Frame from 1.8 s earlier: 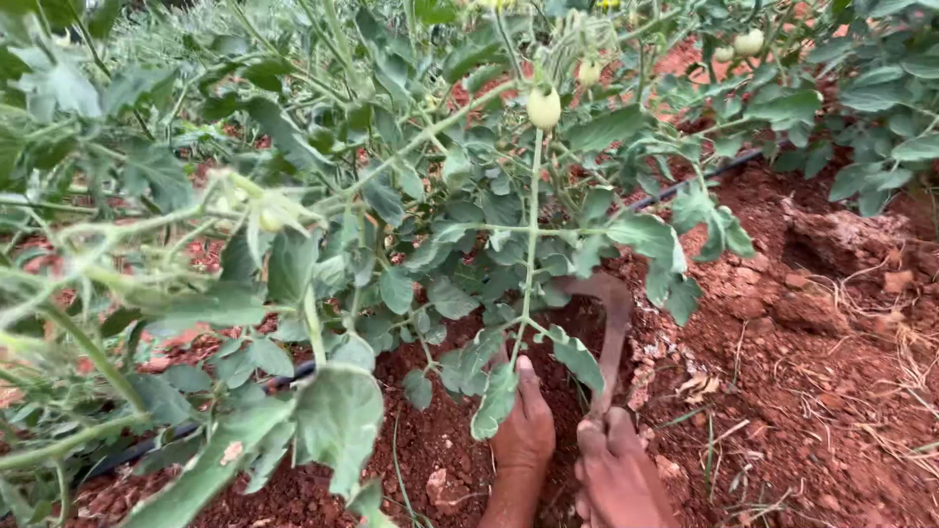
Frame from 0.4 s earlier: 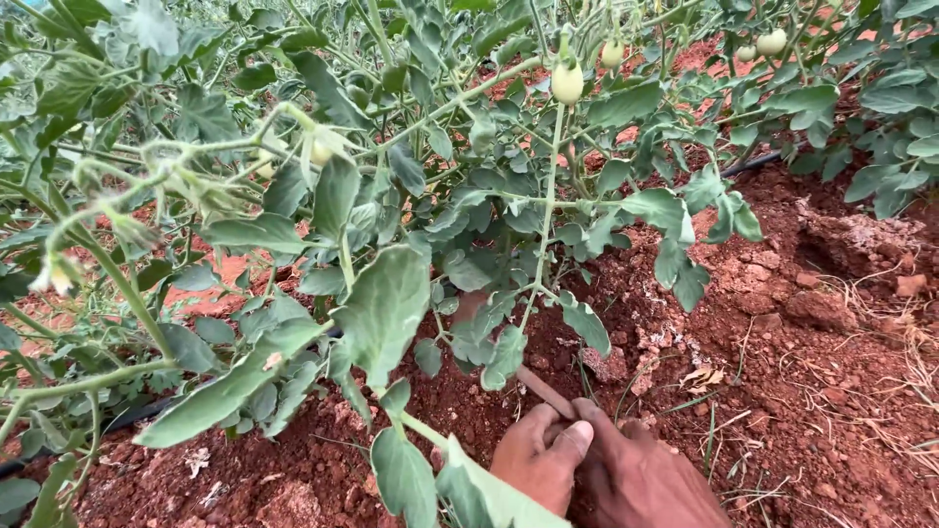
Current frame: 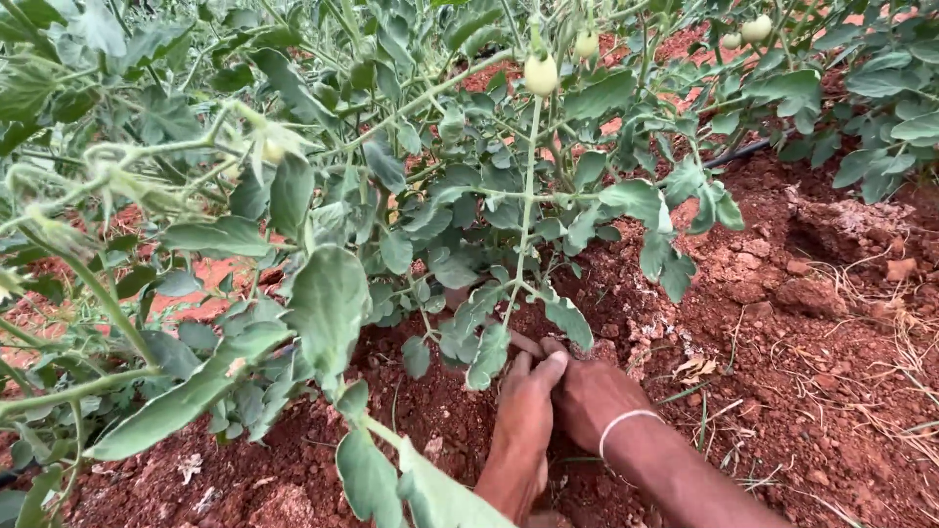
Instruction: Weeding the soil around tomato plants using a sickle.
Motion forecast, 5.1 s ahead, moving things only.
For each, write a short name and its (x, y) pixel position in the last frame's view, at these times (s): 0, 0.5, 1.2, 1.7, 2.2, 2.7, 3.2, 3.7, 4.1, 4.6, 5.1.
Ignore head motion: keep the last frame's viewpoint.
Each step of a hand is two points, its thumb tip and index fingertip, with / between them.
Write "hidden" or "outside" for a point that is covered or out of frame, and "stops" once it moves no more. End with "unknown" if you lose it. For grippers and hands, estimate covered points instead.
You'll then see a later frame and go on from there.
sickle with wooden handle: (521, 342) (536, 361) (552, 374) (546, 362) (565, 401) (523, 375) (549, 340) (555, 343) (529, 374) (529, 371) (688, 351)
left hand: (555, 357)/(557, 348) (589, 381)/(593, 388) (615, 415)/(600, 411) (598, 422)/(595, 428) (560, 401)/(572, 417) (572, 402)/(584, 411) (571, 404)/(585, 413) (548, 400)/(561, 398) (535, 400)/(552, 408) (537, 397)/(551, 399) (489, 298)/(492, 298)
right hand: (572, 377)/(553, 341) (586, 419)/(588, 421) (628, 429)/(611, 393) (609, 400)/(611, 372) (648, 470)/(643, 428) (567, 416)/(549, 396) (558, 373)/(553, 371) (575, 386)/(574, 404) (569, 422)/(558, 425) (554, 403)/(556, 418) (733, 459)/(699, 450)

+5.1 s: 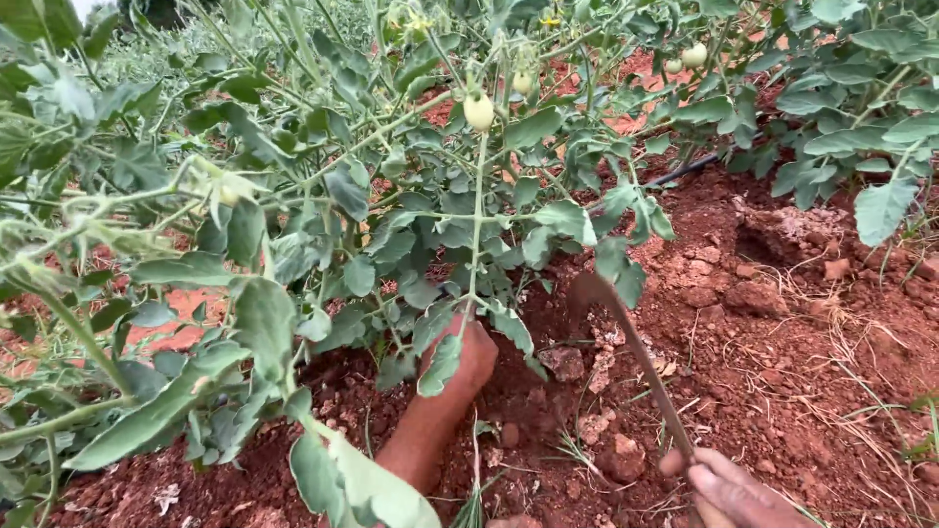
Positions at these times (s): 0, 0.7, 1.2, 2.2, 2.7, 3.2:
sickle with wooden handle: (650, 374) (609, 398) (506, 378) (513, 353) (513, 392) (514, 431)
left hand: (455, 332)/(458, 332) (457, 366)/(462, 360) (459, 366)/(466, 352) (508, 399)/(500, 386) (481, 383)/(488, 381) (475, 398)/(473, 399)
right hand: (699, 482)/(668, 474) (631, 482)/(613, 489) (542, 388)/(527, 403) (519, 373)/(499, 391) (500, 359)/(483, 377) (560, 476)/(558, 476)

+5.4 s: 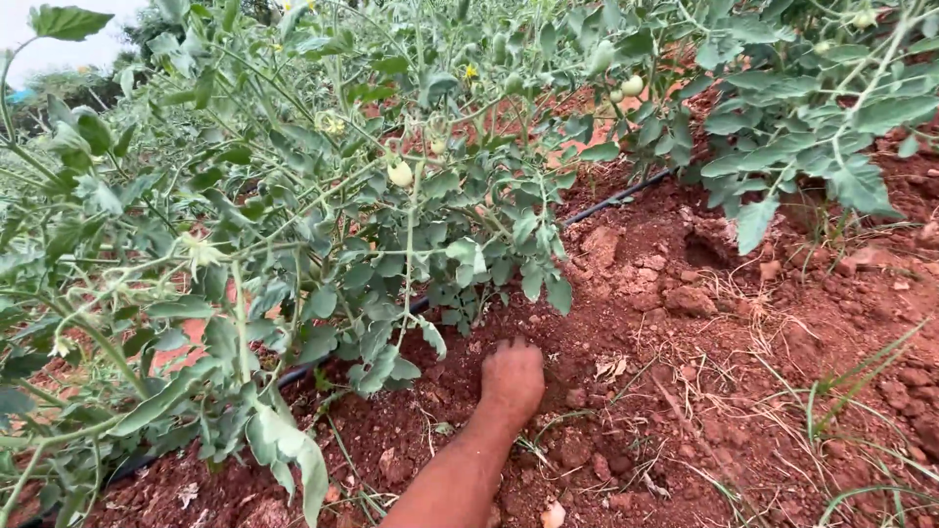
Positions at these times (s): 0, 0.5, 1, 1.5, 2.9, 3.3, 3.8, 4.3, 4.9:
sickle with wooden handle: hidden hidden (861, 481) outside outside outside outside outside outside
tuft of green grass: (822, 403) (822, 403) (822, 403) (822, 403) (869, 383) (887, 427) outside outside outside
left hand: (530, 374)/(526, 361) (683, 522)/(686, 511) (692, 472)/(700, 435) (826, 503)/(833, 467) (876, 390)/(866, 382) (852, 425)/(847, 422) (936, 376)/(921, 381) outside outside/(913, 511)

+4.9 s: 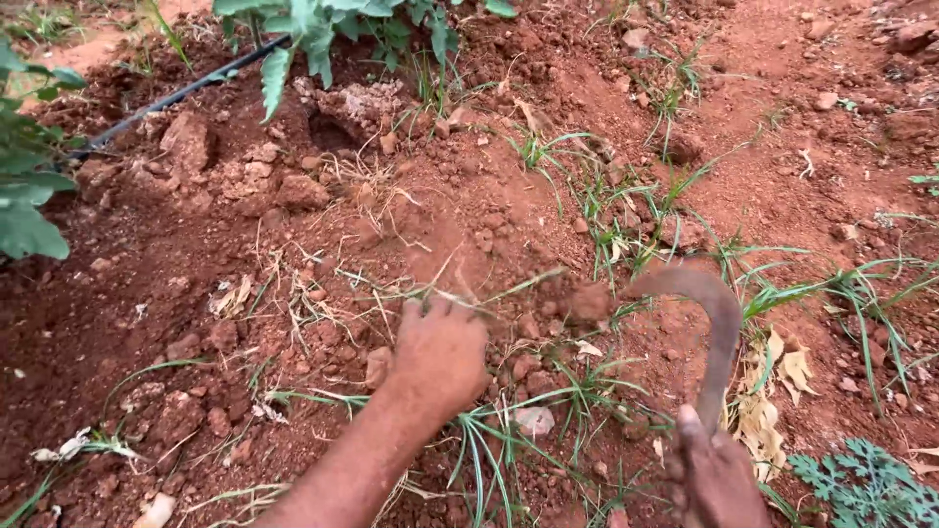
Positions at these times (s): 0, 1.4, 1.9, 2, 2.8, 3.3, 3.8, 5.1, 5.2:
sickle with wooden handle: (719, 359) (722, 410) (677, 449) (718, 412) (689, 432) (694, 396) (685, 498) hidden hidden
grey-pink stone: (533, 422) hidden hidden hidden (540, 442) (501, 345) (514, 366) stops
left hand: (466, 363)/(464, 336) (528, 406)/(520, 340) (526, 416)/(538, 363) (524, 414)/(533, 371) (517, 457)/(531, 421) (528, 418)/(525, 366) (529, 468)/(541, 407) (638, 498)/(626, 431) (637, 497)/(627, 431)
right hand: (676, 409)/(673, 451) (697, 489)/(707, 452) (693, 510)/(684, 484) (706, 488)/(711, 458) (687, 492)/(692, 464) (694, 461)/(700, 481) outside unknown

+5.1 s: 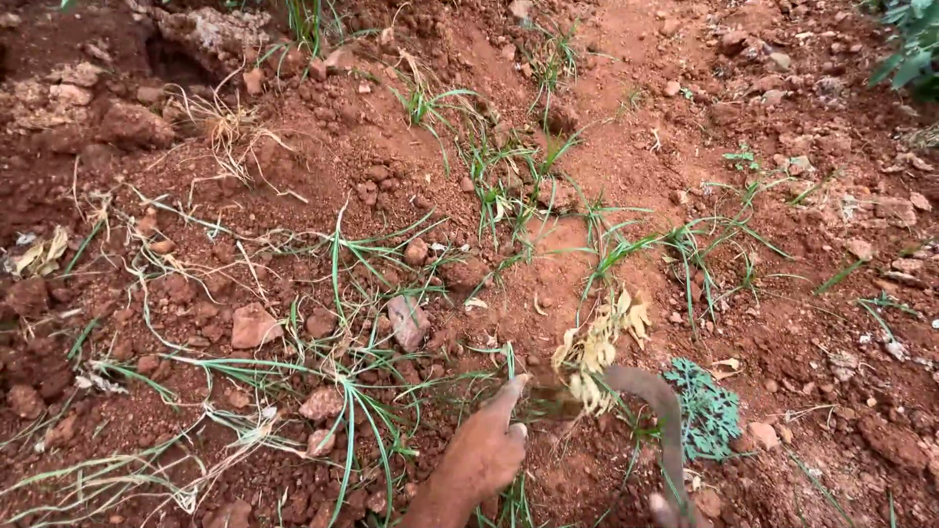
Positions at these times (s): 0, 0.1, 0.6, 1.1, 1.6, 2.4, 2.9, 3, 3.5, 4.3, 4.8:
sickle with wooden handle: hidden hidden hidden (652, 461) (816, 456) (800, 517) (798, 505) (724, 520) (728, 508) (744, 474) (834, 426)
left hand: (518, 427)/(511, 371) (518, 426)/(512, 372) (510, 415)/(505, 363) (508, 412)/(509, 364) (520, 504)/(535, 464) (616, 439)/(628, 392) (641, 442)/(643, 387) (637, 444)/(628, 394) (621, 447)/(611, 445) (613, 424)/(595, 406) (602, 419)/(597, 384)

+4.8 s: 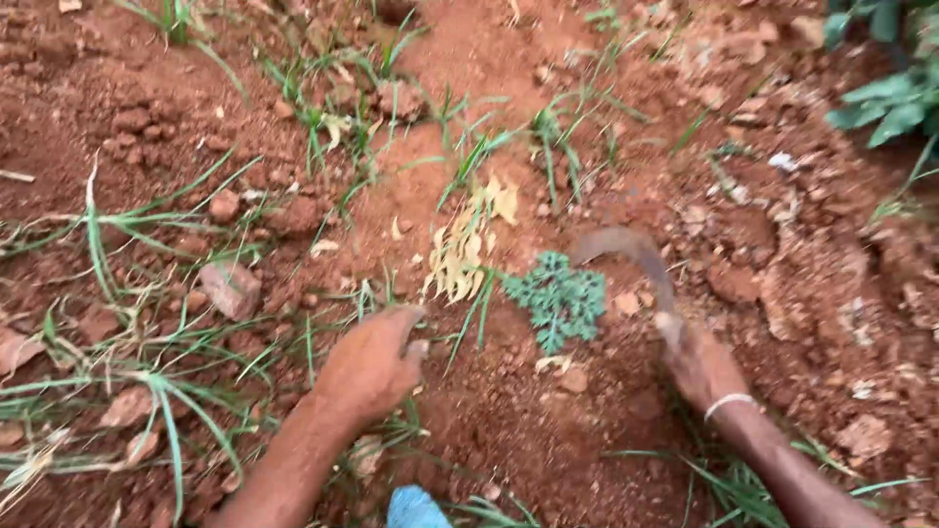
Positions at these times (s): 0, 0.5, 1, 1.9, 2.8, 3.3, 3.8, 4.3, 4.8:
sickle with wooden handle: (660, 282) (664, 301) (577, 292) (469, 387) (494, 371) (507, 363) (558, 263) (544, 240) (496, 194)
green weed with lobed leaves: (556, 299) (555, 296) (540, 308) (562, 307) (452, 300) (429, 315) stops
sprig of dried yellow leaves: (468, 242) (468, 242) (468, 242) (468, 242) (468, 242) (468, 242) (468, 242) (468, 242) (387, 202)
left hand: (422, 344)/(419, 308) (413, 344)/(414, 308) (424, 341)/(423, 299) (412, 351)/(410, 322) (415, 356)/(417, 326) (423, 334)/(421, 303) (379, 315)/(379, 253) (264, 334)/(267, 278) (136, 329)/(135, 271)
right hand: (673, 327)/(673, 339) (693, 321)/(696, 338) (598, 329)/(606, 320) (539, 289)/(565, 294) (467, 349)/(474, 306) (507, 365)/(507, 344) (558, 302)/(568, 296) (510, 292)/(514, 290) (477, 245)/(478, 260)

